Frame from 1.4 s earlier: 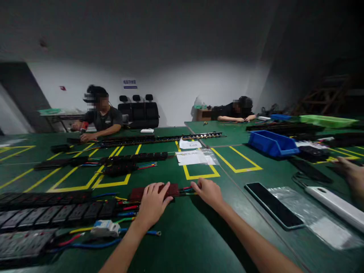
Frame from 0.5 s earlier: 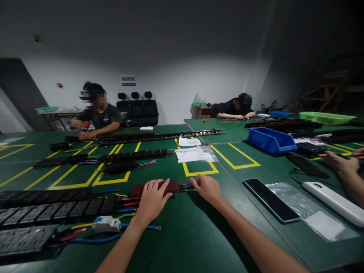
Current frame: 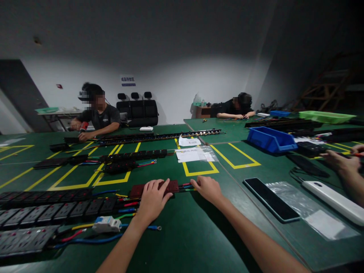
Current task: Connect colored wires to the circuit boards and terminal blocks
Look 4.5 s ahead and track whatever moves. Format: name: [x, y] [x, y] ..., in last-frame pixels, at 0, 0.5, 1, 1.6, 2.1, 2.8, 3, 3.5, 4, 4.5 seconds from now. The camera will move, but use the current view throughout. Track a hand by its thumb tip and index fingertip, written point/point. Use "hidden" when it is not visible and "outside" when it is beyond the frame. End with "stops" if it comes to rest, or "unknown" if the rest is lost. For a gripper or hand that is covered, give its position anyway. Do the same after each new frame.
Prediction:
left hand: [171, 193]/[169, 179] [171, 192]/[169, 179] [171, 193]/[169, 180] [171, 193]/[170, 180] [171, 193]/[169, 180] [171, 193]/[170, 180] [170, 192]/[169, 179] [167, 187]/[165, 173] stops
right hand: [193, 180]/[199, 187] [193, 180]/[199, 187] [192, 179]/[198, 185] [192, 180]/[199, 187] [193, 180]/[199, 188] [194, 175]/[198, 185] [195, 176]/[199, 185] [196, 168]/[193, 174] [195, 170]/[193, 170] [198, 165]/[193, 171]

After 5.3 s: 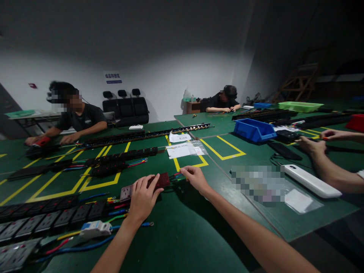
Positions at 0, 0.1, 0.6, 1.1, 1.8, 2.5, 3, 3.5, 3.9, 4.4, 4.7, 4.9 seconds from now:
right hand: [181, 169]/[180, 173] [181, 170]/[180, 174] [181, 169]/[180, 173] [184, 164]/[183, 169] [184, 164]/[181, 170] [183, 170]/[185, 174] [182, 167]/[181, 175] [183, 170]/[183, 178] [183, 167]/[183, 173] [182, 175]/[186, 180] stops

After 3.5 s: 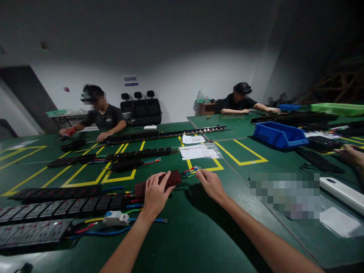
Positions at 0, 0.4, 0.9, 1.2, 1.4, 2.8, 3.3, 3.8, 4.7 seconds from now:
left hand: [172, 186]/[170, 172] [173, 187]/[171, 173] [175, 190]/[173, 176] [175, 192]/[173, 177] [176, 192]/[173, 178] [174, 190]/[173, 175] [173, 188]/[172, 174] [173, 190]/[173, 175] [175, 191]/[174, 175]
right hand: [197, 171]/[197, 180] [198, 168]/[197, 174] [197, 176]/[200, 181] [197, 177]/[201, 182] [197, 177]/[201, 182] [200, 172]/[198, 167] [201, 168]/[199, 170] [196, 169]/[196, 172] [197, 170]/[205, 179]

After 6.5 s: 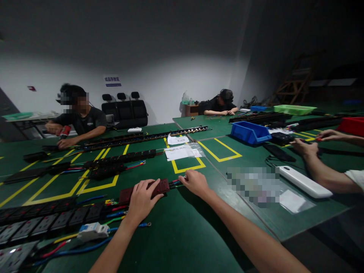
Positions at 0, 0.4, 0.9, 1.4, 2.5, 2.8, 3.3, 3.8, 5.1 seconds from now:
left hand: [160, 194]/[159, 179] [158, 189]/[155, 176] [157, 190]/[156, 176] [159, 192]/[158, 177] [158, 189]/[155, 175] [159, 190]/[156, 176] [157, 188]/[153, 175] [158, 189]/[154, 175] [148, 185]/[149, 179]
right hand: [181, 176]/[187, 181] [181, 166]/[183, 174] [182, 168]/[182, 175] [178, 173]/[183, 180] [183, 168]/[183, 174] [184, 167]/[182, 174] [187, 164]/[183, 170] [181, 172]/[182, 170] [175, 184]/[176, 185]

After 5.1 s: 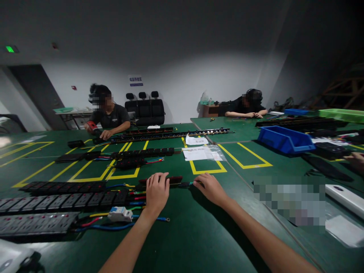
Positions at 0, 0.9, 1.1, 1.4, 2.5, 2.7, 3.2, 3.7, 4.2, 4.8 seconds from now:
dark red socket module with colored wires: [162, 182] [169, 179] stops
left hand: [168, 180]/[169, 174] [171, 187]/[174, 177] [173, 188]/[176, 179] [176, 190]/[178, 177] [176, 189]/[177, 176] stops
right hand: [194, 183]/[194, 184] [200, 174]/[201, 177] [202, 172]/[203, 173] [206, 171]/[207, 170] [201, 177]/[197, 163] [203, 176]/[199, 162] [204, 173]/[206, 165] [204, 174]/[206, 166] [202, 176]/[204, 173] [201, 176]/[203, 170]

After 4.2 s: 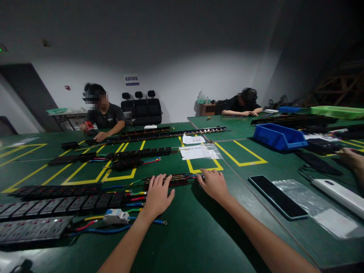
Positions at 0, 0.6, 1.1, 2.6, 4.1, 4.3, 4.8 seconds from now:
right hand: [199, 175]/[201, 171] [198, 175]/[200, 169] [196, 179]/[198, 171] [203, 176]/[200, 170] [205, 171]/[206, 170] [212, 168]/[211, 171] [210, 173]/[205, 176]

